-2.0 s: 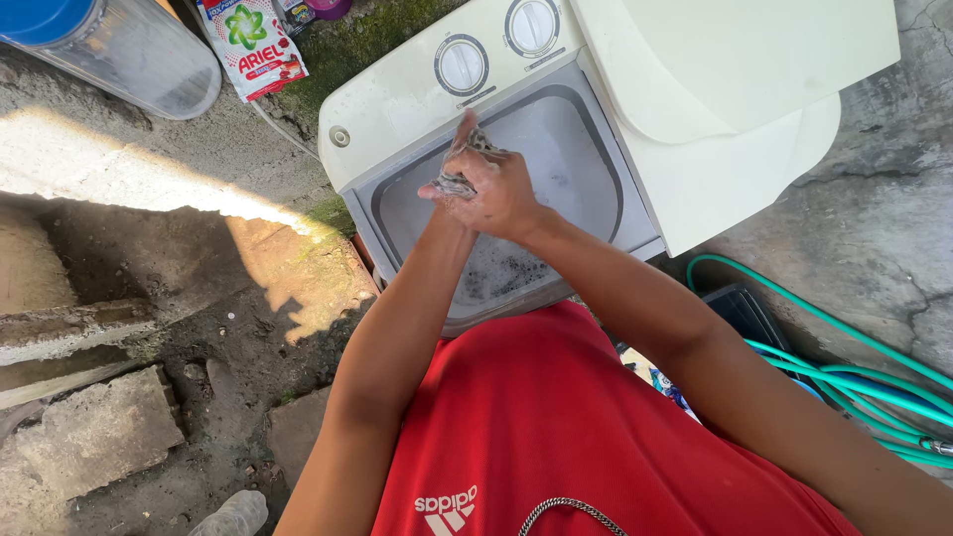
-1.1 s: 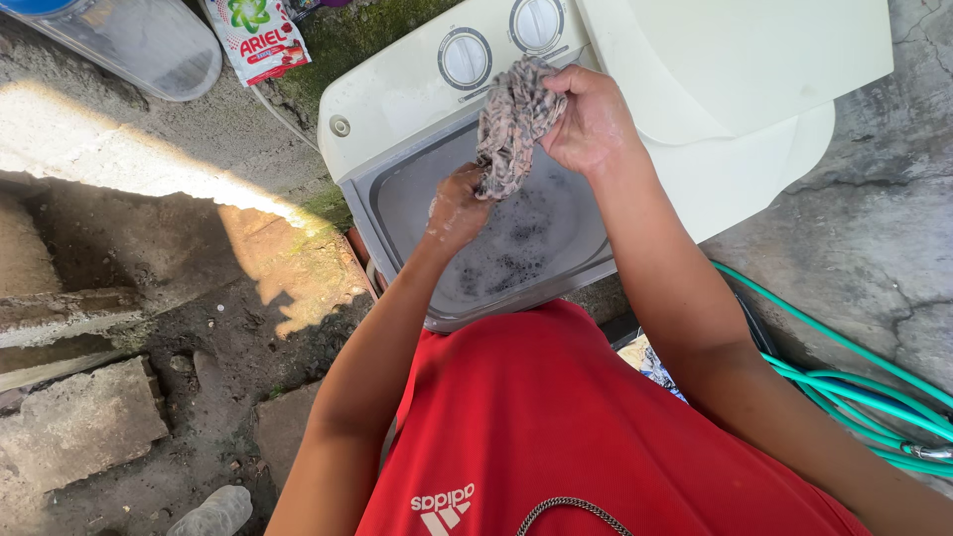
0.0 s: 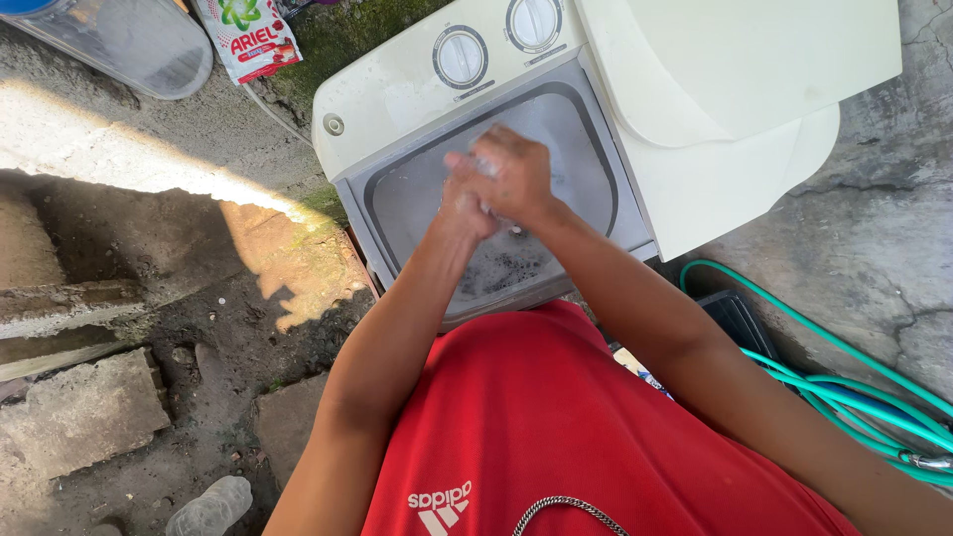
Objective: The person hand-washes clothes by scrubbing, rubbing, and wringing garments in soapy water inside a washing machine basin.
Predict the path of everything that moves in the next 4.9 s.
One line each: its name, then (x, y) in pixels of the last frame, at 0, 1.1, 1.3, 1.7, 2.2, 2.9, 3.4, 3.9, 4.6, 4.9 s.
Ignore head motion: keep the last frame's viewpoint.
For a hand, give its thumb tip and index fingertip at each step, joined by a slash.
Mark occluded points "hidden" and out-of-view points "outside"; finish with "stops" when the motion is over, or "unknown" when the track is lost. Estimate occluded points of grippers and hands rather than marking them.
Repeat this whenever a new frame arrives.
leopard-print cloth: (484, 168) (497, 184) (475, 188) (483, 205) (477, 210) (438, 220) (459, 219) (443, 206) (441, 216) (410, 240)
left hand: (485, 140)/(504, 147) (487, 159)/(477, 186) (472, 142)/(491, 132) (464, 153)/(483, 157) (456, 193)/(434, 219) (425, 158)/(440, 140) (434, 210)/(415, 240) (407, 152)/(432, 144) (414, 223)/(398, 243) (379, 137)/(403, 150)
right hand: (454, 156)/(481, 156) (537, 84)/(530, 98) (438, 168)/(474, 167) (467, 173)/(473, 168) (518, 197)/(531, 188) (416, 219)/(424, 209) (460, 181)/(465, 184) (387, 107)/(418, 133) (456, 176)/(450, 160) (358, 217)/(386, 193)

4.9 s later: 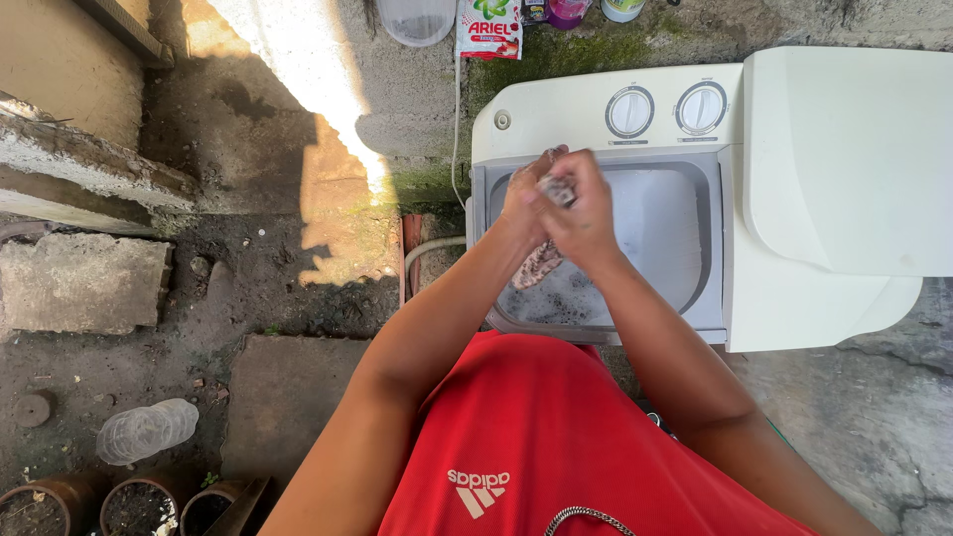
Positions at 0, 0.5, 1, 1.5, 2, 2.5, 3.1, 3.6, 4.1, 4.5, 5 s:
leopard-print cloth: (546, 238) (567, 236) (603, 204) (598, 236) (585, 233) (572, 233) (525, 299) (587, 253) (616, 236) (621, 250) (597, 233)
left hand: (555, 146)/(563, 166) (562, 165)/(575, 165) (571, 187)/(557, 199) (593, 190)/(602, 213) (535, 237)/(527, 239) (558, 247)/(565, 234) (548, 295)/(533, 291) (603, 224)/(621, 221) (592, 255)/(598, 225) (625, 272)/(658, 262) (566, 206)/(586, 202)
right hand: (538, 197)/(561, 189) (570, 160)/(585, 167) (728, 138)/(689, 153) (640, 148)/(655, 178) (625, 276)/(627, 273) (608, 280)/(610, 283) (607, 287)/(608, 285) (600, 259)/(600, 234) (633, 255)/(634, 217) (649, 228)/(614, 237) (640, 200)/(626, 213)

